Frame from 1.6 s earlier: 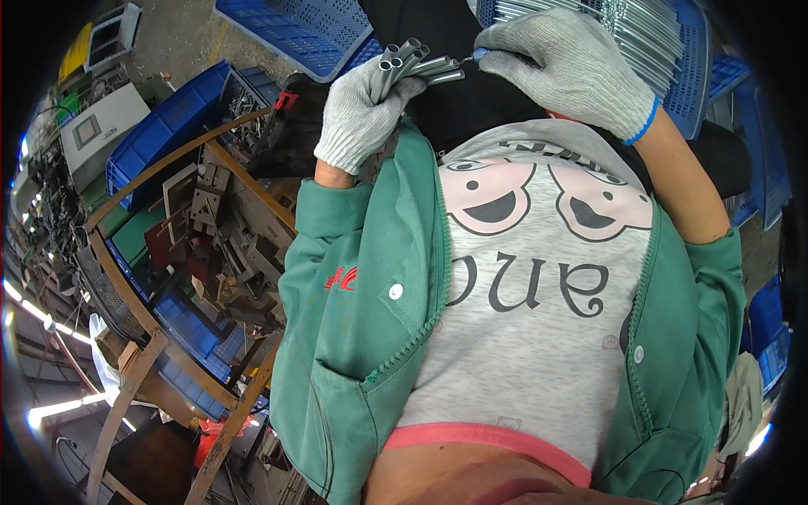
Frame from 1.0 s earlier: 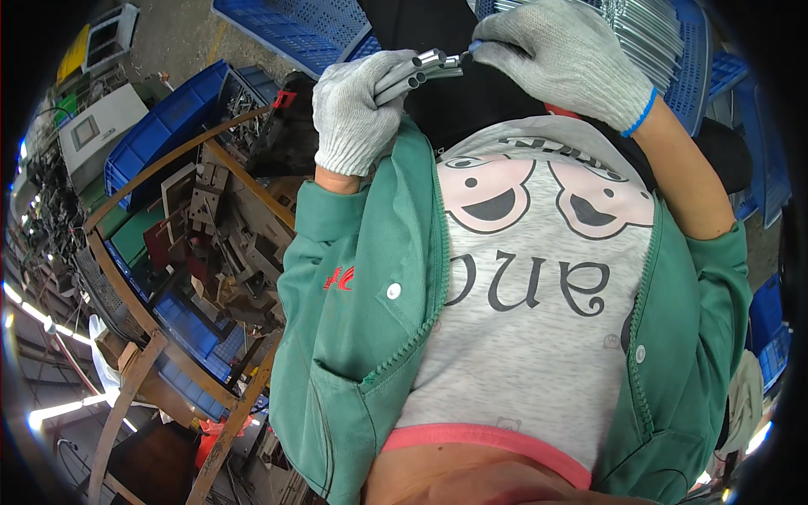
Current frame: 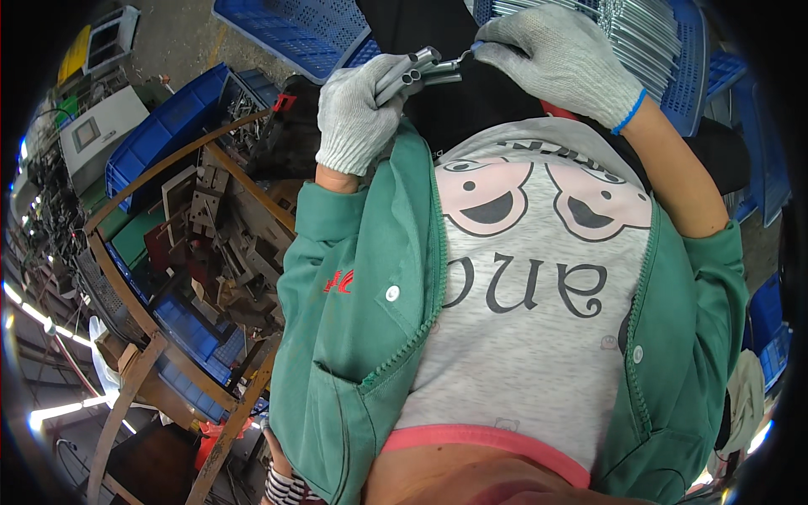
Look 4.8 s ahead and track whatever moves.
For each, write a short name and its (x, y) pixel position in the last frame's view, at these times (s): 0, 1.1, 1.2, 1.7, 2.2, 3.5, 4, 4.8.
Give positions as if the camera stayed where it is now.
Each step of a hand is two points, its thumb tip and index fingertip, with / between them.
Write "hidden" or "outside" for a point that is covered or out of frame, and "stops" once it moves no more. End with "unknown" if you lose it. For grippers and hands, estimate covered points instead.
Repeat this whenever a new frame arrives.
bunch of silver metal tubes: (413, 72) (411, 73) (410, 74) (408, 72) (421, 39) (405, 39) (413, 59) (416, 76)
blue-handled deburring tool: (477, 47) (471, 51) (472, 46) (472, 44) (500, 17) (510, 32) (495, 43) (486, 44)
left hand: (400, 92)/(404, 63) (403, 86)/(397, 65) (402, 88)/(397, 65) (397, 91)/(398, 66) (409, 56)/(415, 35) (416, 64)/(419, 41) (416, 71)/(428, 50) (408, 76)/(428, 56)
right hand: (480, 52)/(489, 52) (476, 59)/(487, 56) (475, 57)/(483, 55) (475, 50)/(485, 53) (509, 30)/(502, 33) (519, 41)/(513, 21) (500, 52)/(501, 35) (489, 51)/(495, 47)

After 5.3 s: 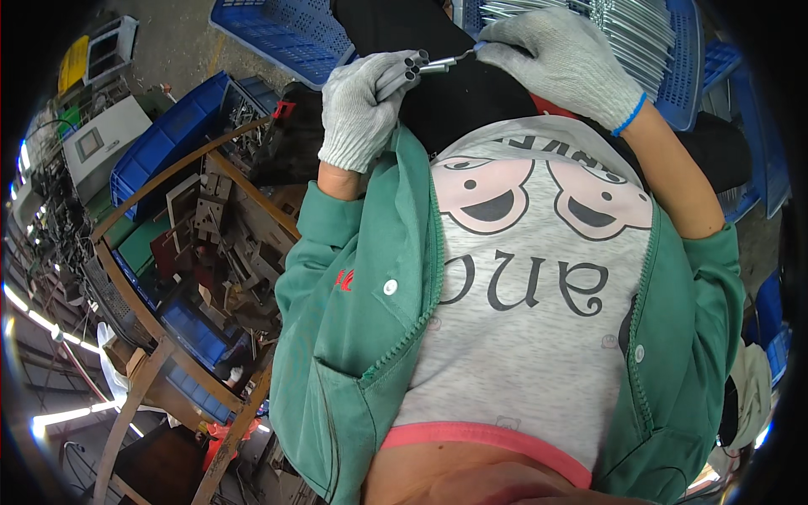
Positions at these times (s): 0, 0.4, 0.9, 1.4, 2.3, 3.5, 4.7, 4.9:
bunch of silver metal tubes: (408, 69) (392, 63) (402, 70) (406, 75) (409, 73) (424, 91) stops
blue-handled deburring tool: (480, 47) (478, 45) (477, 59) (478, 67) (486, 44) (478, 66) (482, 57) (487, 48)
left hand: (397, 82)/(412, 61) (395, 84)/(400, 67) (390, 85)/(401, 66) (387, 92)/(403, 64) (418, 92)/(414, 71) (409, 92)/(425, 69) (411, 95)/(431, 63) (414, 94)/(436, 61)
right hand: (483, 51)/(491, 54) (484, 53)/(485, 49) (483, 67)/(486, 48) (481, 68)/(493, 60) (492, 53)/(495, 46) (483, 75)/(495, 66) (492, 67)/(497, 54) (495, 70)/(507, 53)

